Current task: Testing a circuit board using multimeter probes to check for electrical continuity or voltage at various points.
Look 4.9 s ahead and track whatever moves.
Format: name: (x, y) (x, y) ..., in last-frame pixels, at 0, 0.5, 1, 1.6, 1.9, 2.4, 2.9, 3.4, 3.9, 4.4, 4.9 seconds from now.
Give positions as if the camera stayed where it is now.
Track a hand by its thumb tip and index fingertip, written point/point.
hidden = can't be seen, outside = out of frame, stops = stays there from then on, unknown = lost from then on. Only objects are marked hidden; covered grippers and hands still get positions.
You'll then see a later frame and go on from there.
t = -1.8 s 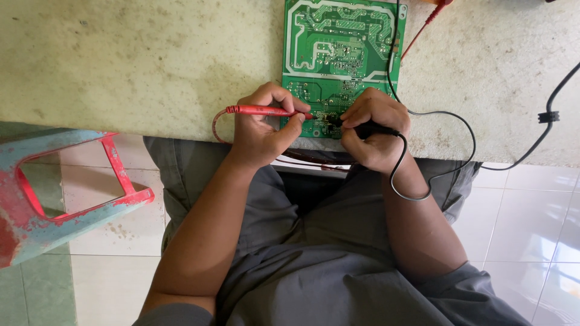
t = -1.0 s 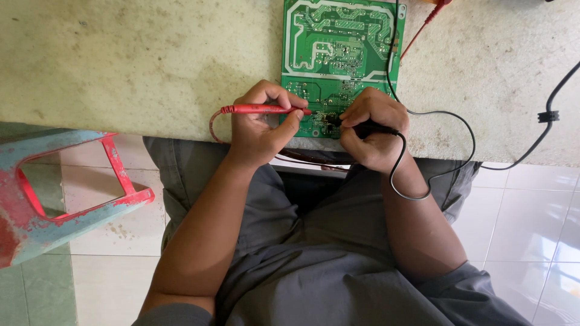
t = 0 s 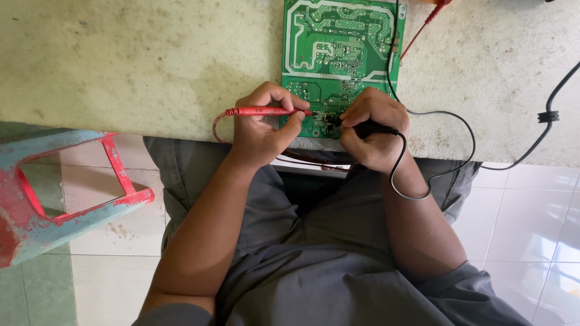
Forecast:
black multimeter probe: (364, 127) (372, 124) (372, 122) (370, 122) (370, 122) (370, 122) (370, 122) (370, 122) (385, 124) (379, 125) (377, 124)
right hand: (343, 123)/(346, 127) (349, 121)/(352, 126) (352, 119)/(355, 123) (350, 119)/(353, 123) (351, 119)/(354, 124) (351, 119)/(355, 123) (352, 118)/(354, 122) (352, 118)/(354, 122) (366, 119)/(369, 124) (362, 120)/(363, 125) (362, 121)/(362, 126)

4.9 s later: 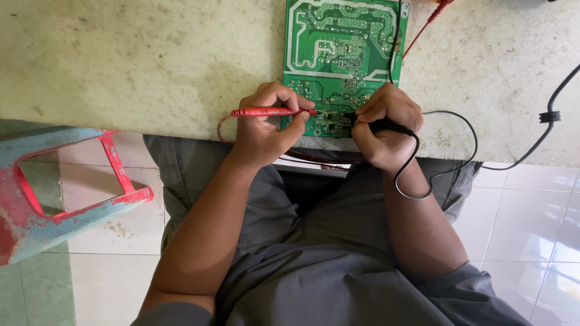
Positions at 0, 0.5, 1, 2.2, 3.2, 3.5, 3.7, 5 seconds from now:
red multimeter probe: (274, 111) (273, 111) (274, 111) (273, 111) (274, 112) (274, 111) (274, 111) (262, 108)

